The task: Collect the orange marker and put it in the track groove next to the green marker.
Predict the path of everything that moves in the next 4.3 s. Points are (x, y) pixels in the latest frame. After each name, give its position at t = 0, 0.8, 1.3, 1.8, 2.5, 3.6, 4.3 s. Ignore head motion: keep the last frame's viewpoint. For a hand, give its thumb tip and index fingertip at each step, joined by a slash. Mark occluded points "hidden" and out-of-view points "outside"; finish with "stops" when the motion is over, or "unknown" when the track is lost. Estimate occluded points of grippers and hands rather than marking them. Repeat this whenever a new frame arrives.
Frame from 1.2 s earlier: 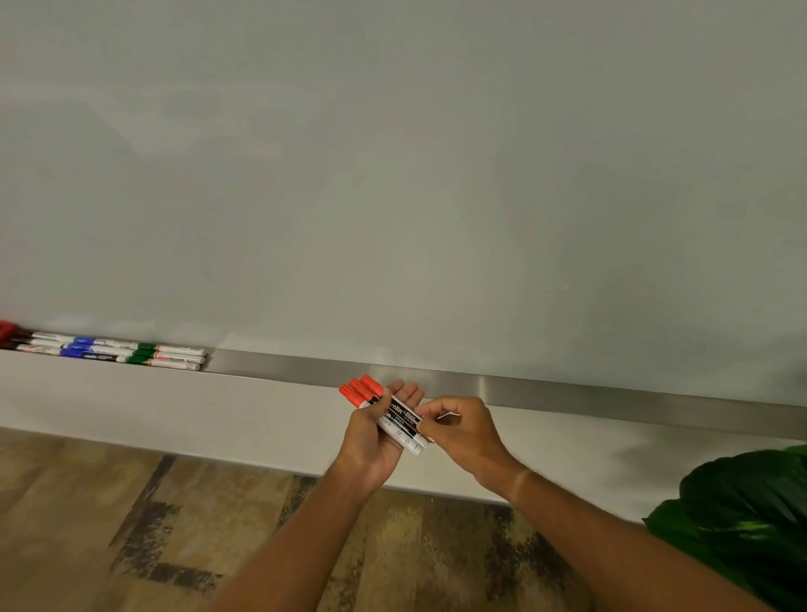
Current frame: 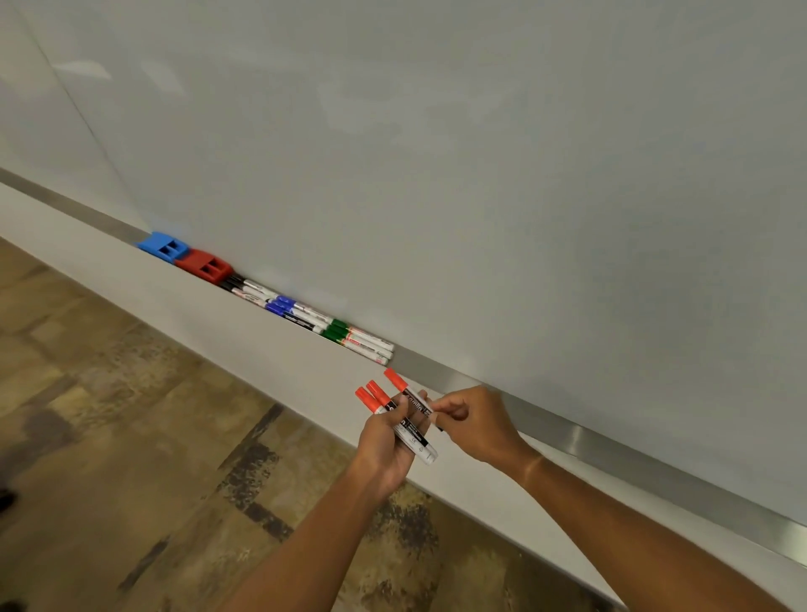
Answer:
orange-capped marker with black label: (411, 395) (409, 371) (405, 361) stops
orange-capped marker with black label: (402, 420) (366, 400) (380, 390) (385, 370) (415, 365) stops
orange-capped marker with white barrel: (395, 427) (362, 409) (376, 400) (377, 397) (365, 402) (408, 352) (417, 357)
left hand: (410, 406)/(421, 397) (374, 393)/(384, 380) (386, 378)/(399, 369) (389, 378)/(398, 368) (376, 386)/(385, 372) (400, 382)/(359, 347) (390, 398)/(354, 350)
right hand: (430, 415)/(428, 403) (443, 380)/(443, 381) (391, 394)/(383, 388) (398, 382)/(396, 377) (443, 372)/(440, 378) (423, 363)/(423, 360) (439, 372)/(433, 368)

